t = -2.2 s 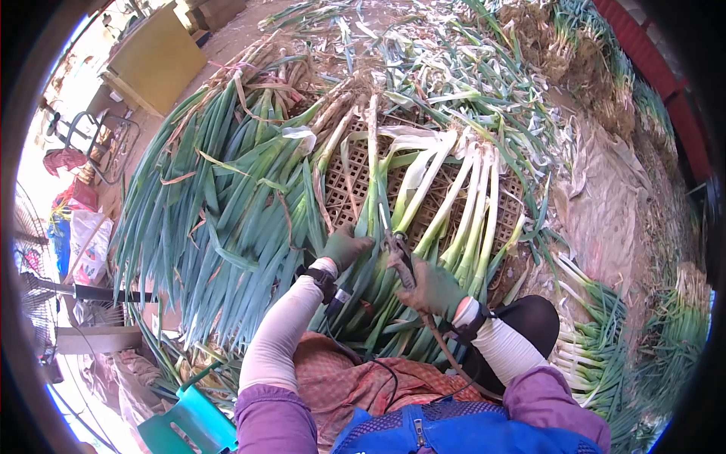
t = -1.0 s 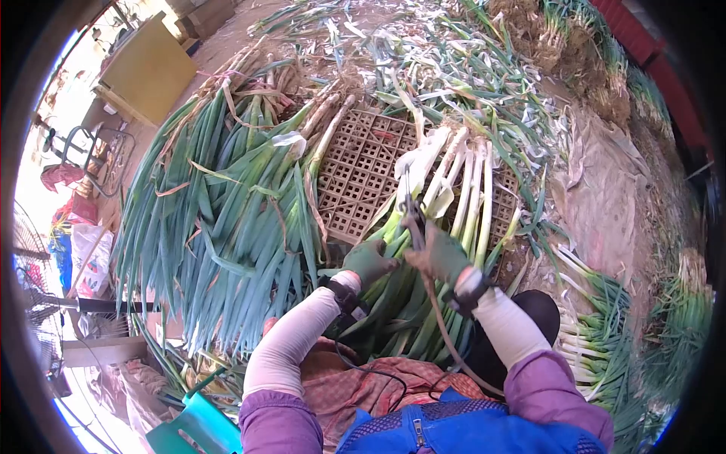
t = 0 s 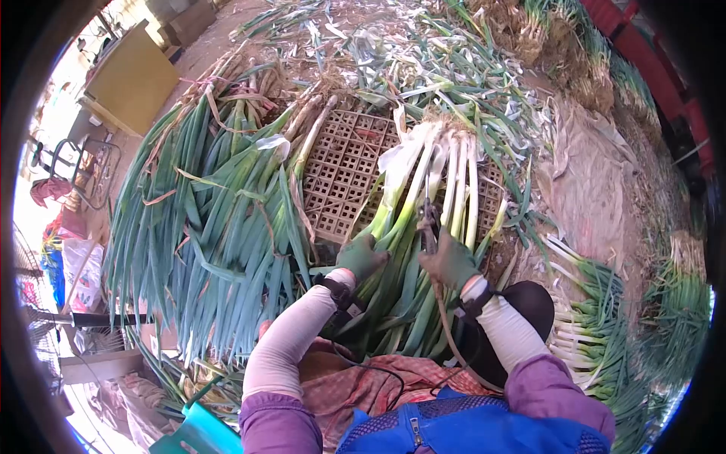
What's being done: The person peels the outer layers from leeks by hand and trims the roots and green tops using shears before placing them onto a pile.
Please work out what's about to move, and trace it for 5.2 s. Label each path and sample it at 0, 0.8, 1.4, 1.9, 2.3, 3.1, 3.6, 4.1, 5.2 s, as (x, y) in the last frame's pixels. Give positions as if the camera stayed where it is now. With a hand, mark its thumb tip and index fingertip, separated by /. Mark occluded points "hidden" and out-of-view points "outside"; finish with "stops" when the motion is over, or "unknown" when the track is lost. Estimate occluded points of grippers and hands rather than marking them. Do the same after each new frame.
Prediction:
air gun with hose: (429, 225) (406, 213) (406, 244) (412, 245) (409, 247) (402, 252) (385, 240) (378, 242) (364, 173)
leek: (405, 216) (388, 202) (388, 207) (388, 207) hidden hidden hidden hidden hidden
leek: (297, 173) (297, 173) (297, 173) (298, 172) (347, 166) (371, 187) (366, 189) (357, 194) (355, 186)
left hand: (388, 255)/(372, 244) (379, 243)/(365, 236) (300, 222)/(275, 207) (294, 219)/(278, 215) (348, 214)/(328, 202) (345, 243)/(336, 243) (340, 242)/(336, 236) (340, 238)/(334, 235) (337, 249)/(333, 247)
right hand: (423, 255)/(439, 239) (410, 238)/(425, 214) (403, 271)/(408, 244) (413, 279)/(427, 249) (408, 279)/(423, 248) (399, 285)/(411, 261) (383, 273)/(394, 247) (376, 272)/(393, 250) (370, 198)/(387, 184)

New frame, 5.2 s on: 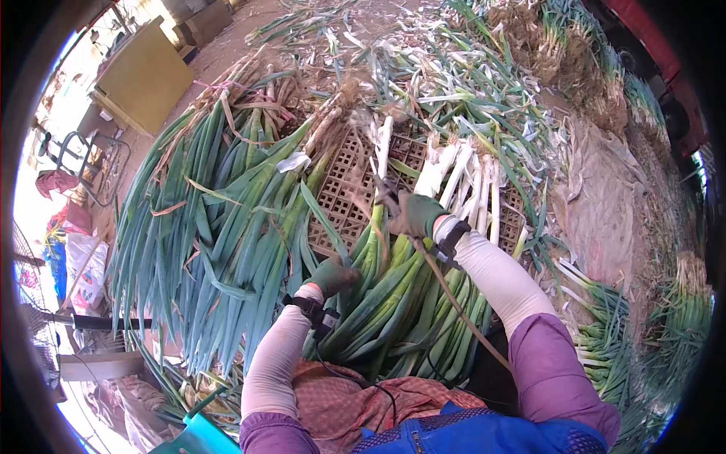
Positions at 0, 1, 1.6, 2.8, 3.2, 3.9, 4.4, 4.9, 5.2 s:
air gun with hose: (388, 197) (404, 234) (405, 235) (364, 237) (361, 175) (374, 212) (426, 230) (409, 250) (375, 277)
leek: (278, 168) (288, 180) (328, 175) (340, 219) (341, 207) (350, 214) stops
leek: hidden hidden hidden hidden hidden (303, 188) (303, 188) (336, 206) (324, 218)
left hand: (356, 274)/(351, 270) (289, 241)/(277, 236) (315, 240)/(311, 227) (340, 280)/(339, 282) (344, 282)/(342, 282) (346, 303)/(354, 294) (323, 255)/(305, 259) (323, 260)/(321, 246) (319, 255)/(316, 257)
right hand: (394, 225)/(410, 209) (405, 263)/(422, 232) (406, 263)/(423, 242) (367, 265)/(377, 246) (357, 193)/(375, 193) (372, 238)/(381, 232) (417, 251)/(418, 240) (402, 284)/(403, 254) (378, 312)/(376, 282)

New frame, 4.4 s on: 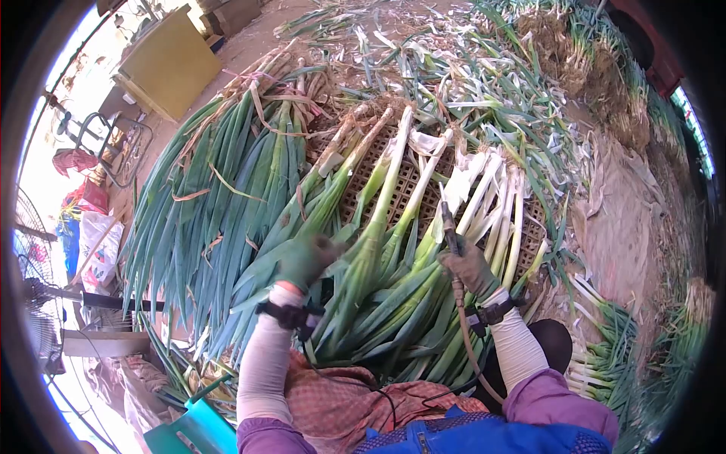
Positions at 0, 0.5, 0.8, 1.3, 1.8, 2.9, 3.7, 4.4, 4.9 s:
air gun with hose: (451, 236) (433, 255) (398, 279) (381, 258) (377, 280) (392, 195) (398, 179) (464, 224) (458, 251)
leek: (379, 213) (379, 213) (379, 213) (379, 213) (379, 213) (379, 213) (379, 213) (438, 220) (426, 205)
leek: (336, 187) (365, 205) (351, 216) (350, 214) (350, 222) (362, 211) (362, 211) (423, 219) (412, 187)
left hand: (348, 254)/(328, 256) (346, 258)/(345, 243) (343, 253)/(339, 254) (332, 241)/(330, 256) (329, 236)/(330, 254) (357, 254)/(339, 255) (360, 258)/(349, 253) (404, 277)/(399, 270) (304, 238)/(275, 213)
right hand: (441, 256)/(442, 245) (424, 288)/(426, 259) (399, 314)/(399, 284) (380, 292)/(391, 272) (378, 308)/(389, 289) (388, 219)/(406, 213) (398, 202)/(415, 197) (456, 246)/(471, 240) (453, 281)/(468, 256)

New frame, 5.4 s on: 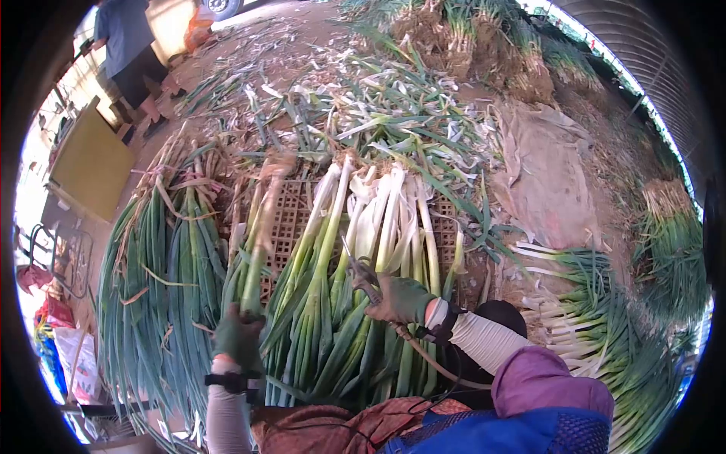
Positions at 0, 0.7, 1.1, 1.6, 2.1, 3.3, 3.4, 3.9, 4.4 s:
air gun with hose: (365, 280) (334, 321) (323, 306) (310, 279) (307, 246) (367, 282) (368, 281) (362, 290) (350, 309)
leek: (256, 259) (285, 272) (281, 276) (274, 279) (278, 274) (337, 275) stops
leek: hidden (250, 241) (250, 241) (250, 241) (250, 241) (252, 254) (254, 255) (253, 257) (296, 259)
leek: hidden hidden hidden hidden hidden (234, 248) (234, 248) (233, 254) (283, 263)
left hand: (254, 317)/(243, 312) (286, 312)/(282, 312) (282, 305)/(276, 306) (279, 301)/(275, 308) (279, 305)/(279, 314) (245, 295)/(236, 290) (249, 306)/(240, 301) (264, 308)/(256, 303) (297, 310)/(284, 304)
right hand: (368, 311)/(372, 283) (338, 356)/(342, 328) (330, 345)/(342, 322) (311, 304)/(325, 292) (310, 274)/(325, 258) (372, 315)/(383, 290) (373, 313)/(383, 289) (366, 318)/(375, 295) (357, 338)/(358, 315)

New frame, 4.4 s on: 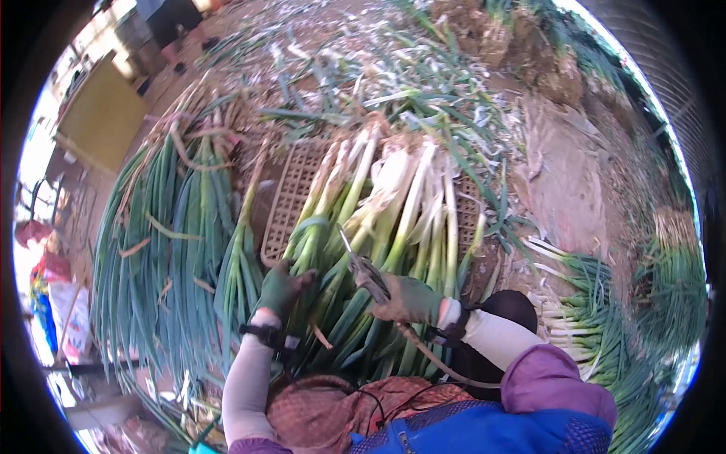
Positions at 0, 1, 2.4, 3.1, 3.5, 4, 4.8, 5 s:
air gun with hose: (369, 278) (351, 244) (363, 240) (363, 289) (370, 277) (340, 290) (320, 203) (323, 184)
leek: (320, 218) (315, 240) (338, 224) (338, 224) (338, 224) (338, 224) hidden hidden
leek: (302, 221) (292, 212) (292, 212) (300, 217) (274, 208) (292, 223) (298, 223) (298, 220)
left hand: (310, 273)/(295, 265) (312, 273)/(307, 264) (280, 249)/(269, 240) (289, 267)/(278, 259) (267, 266)/(259, 255) (289, 264)/(281, 258) (291, 269)/(289, 262) (293, 271)/(290, 263)
right hand: (374, 309)/(375, 285) (352, 272)/(364, 256) (366, 273)/(379, 249) (364, 321)/(368, 297) (367, 310)/(371, 283) (348, 325)/(339, 299) (318, 225)/(339, 223) (323, 207)/(343, 205)

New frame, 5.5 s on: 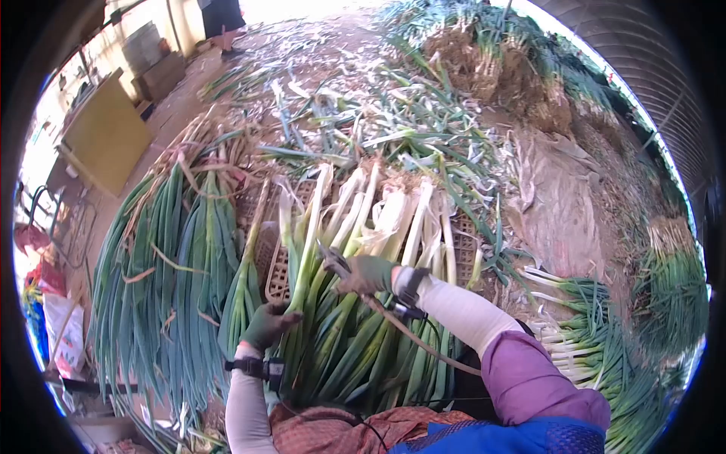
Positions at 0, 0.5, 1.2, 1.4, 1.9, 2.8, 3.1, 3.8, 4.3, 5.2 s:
air gun with hose: (336, 263) (398, 297) (389, 298) (384, 301) (381, 292) (393, 367) (388, 361) (369, 272) (378, 299) (378, 299)
leek: (306, 259) (292, 255) (292, 255) (292, 255) (292, 255) hidden hidden hidden hidden hidden
leek: (248, 252) (246, 258) (241, 271) (247, 266) (166, 221) (375, 328) (370, 332) (371, 326) (362, 319) (348, 307)
left hand: (297, 312)/(294, 307) (247, 302)/(225, 288) (245, 298)/(225, 286) (245, 298)/(225, 283) (171, 285)/(154, 255) (360, 354)/(346, 353) (354, 351)/(345, 354) (354, 353)/(353, 357) (348, 349)/(346, 354) (350, 334)/(335, 329)
right hand: (340, 287)/(350, 280) (401, 325)/(402, 301) (388, 330)/(388, 303) (389, 329)/(397, 309) (400, 329)/(403, 305) (432, 425)/(424, 394) (421, 421)/(426, 394) (380, 318)/(394, 326) (442, 278)/(453, 273) (456, 300)/(465, 294)

